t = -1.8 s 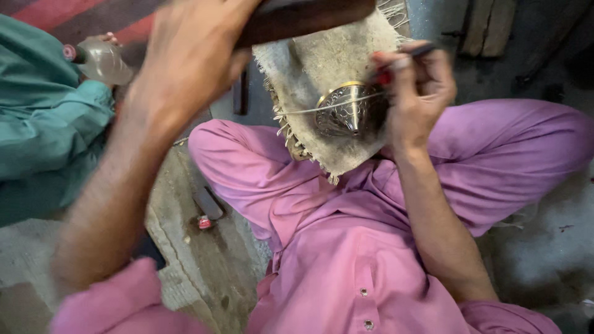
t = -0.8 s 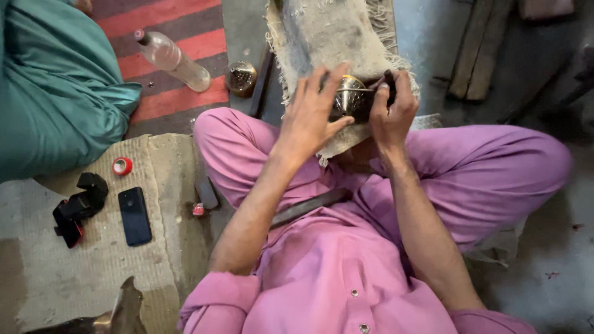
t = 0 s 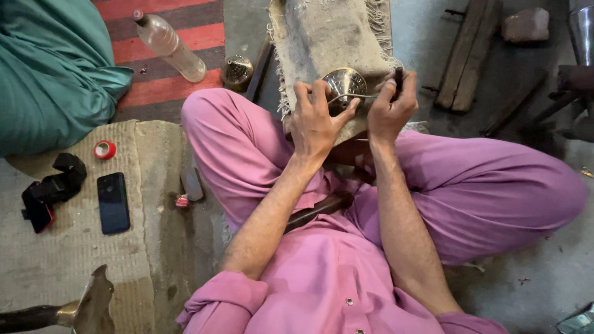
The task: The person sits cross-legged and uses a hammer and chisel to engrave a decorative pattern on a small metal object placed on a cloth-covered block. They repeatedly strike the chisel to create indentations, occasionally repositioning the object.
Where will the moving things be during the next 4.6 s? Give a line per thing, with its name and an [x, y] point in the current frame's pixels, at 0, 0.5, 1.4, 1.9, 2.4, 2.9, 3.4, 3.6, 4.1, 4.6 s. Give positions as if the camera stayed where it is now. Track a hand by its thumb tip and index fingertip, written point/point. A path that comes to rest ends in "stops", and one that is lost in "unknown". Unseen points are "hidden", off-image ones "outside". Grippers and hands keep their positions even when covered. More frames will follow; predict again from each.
dark wooden mallet stick: [304, 215] [304, 215] [319, 217] [279, 170] [310, 68] [309, 44] [300, 54] [300, 51] [288, 47] [309, 39]
small dark metal chisel: [398, 82] [389, 60] [334, 13] [326, 6] [335, 1] outside outside outside [337, 2] outside
engraved shiny metal cone: [343, 91] [352, 77] stops
left hand: [357, 102]/[323, 89] [282, 86]/[274, 69] [294, 180]/[291, 168] [226, 85]/[253, 98] outside outside outside outside outside outside
right hand: [393, 79]/[389, 79] [382, 58]/[380, 47] [330, 17]/[334, 5] [320, 12]/outside [329, 6]/outside [331, 5]/outside outside [334, 1]/outside [333, 2]/outside outside

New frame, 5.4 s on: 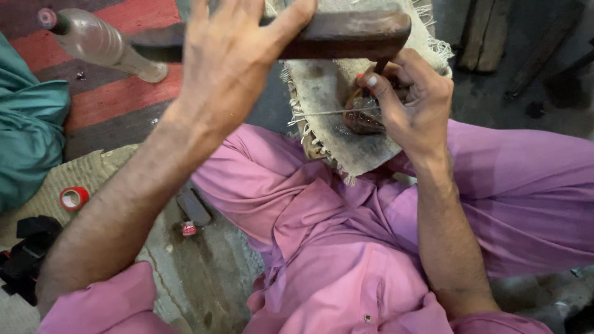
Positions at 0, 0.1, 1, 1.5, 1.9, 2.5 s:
dark wooden mallet stick: [269, 39] [272, 37] [222, 149] [237, 144] [239, 164] [319, 136]
small dark metal chisel: [376, 72] [377, 73] [407, 57] [424, 47] [431, 78] [431, 101]
left hand: [268, 38]/[304, 4] [278, 46]/outside [242, 154]/[221, 146] [247, 144]/[227, 130] [248, 162]/[228, 149] [315, 155]/[314, 107]
right hand: [368, 75]/[375, 54] [371, 78]/[378, 56] [472, 326]/[472, 327] [418, 59]/[413, 44] [422, 79]/[429, 65] [423, 101]/[433, 92]

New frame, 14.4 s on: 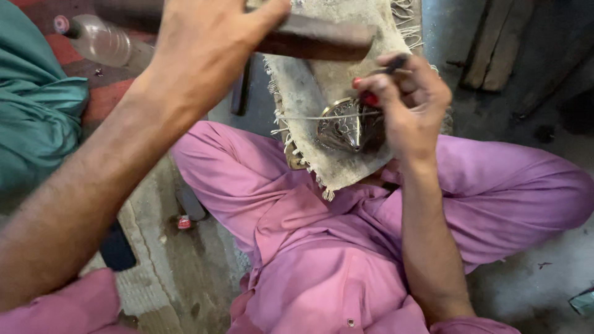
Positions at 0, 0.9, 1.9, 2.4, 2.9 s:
dark wooden mallet stick: hidden [300, 233] [300, 233] [300, 233] [282, 236]
small dark metal chisel: [385, 72] [464, 66] [429, 90] [479, 63] [375, 85]
engraved shiny metal cone: [349, 125] [349, 125] [362, 105] [340, 115] [340, 115]
right hand: [381, 72]/[385, 60] [468, 59]/[465, 59] [439, 82]/[429, 78] [478, 53]/[487, 44] [365, 84]/[374, 71]

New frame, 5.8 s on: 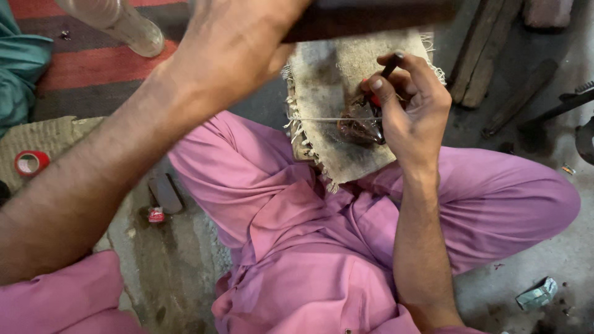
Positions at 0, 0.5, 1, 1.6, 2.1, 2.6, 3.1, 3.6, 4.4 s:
dark wooden mallet stick: hidden hidden hidden [247, 156] [277, 159] [278, 137] [285, 128] [282, 130] [278, 130]
small dark metal chisel: [383, 75] [380, 75] [380, 72] [384, 65] [352, 82] [345, 92] [345, 94] [344, 100] [342, 105]
right hand: [375, 78]/[382, 59] [371, 77]/[378, 57] [377, 75]/[382, 58] [388, 73]/[386, 64] [358, 94]/[340, 77] [351, 100]/[333, 86] [352, 103]/[337, 88] [351, 109]/[339, 98] [351, 114]/[333, 101]

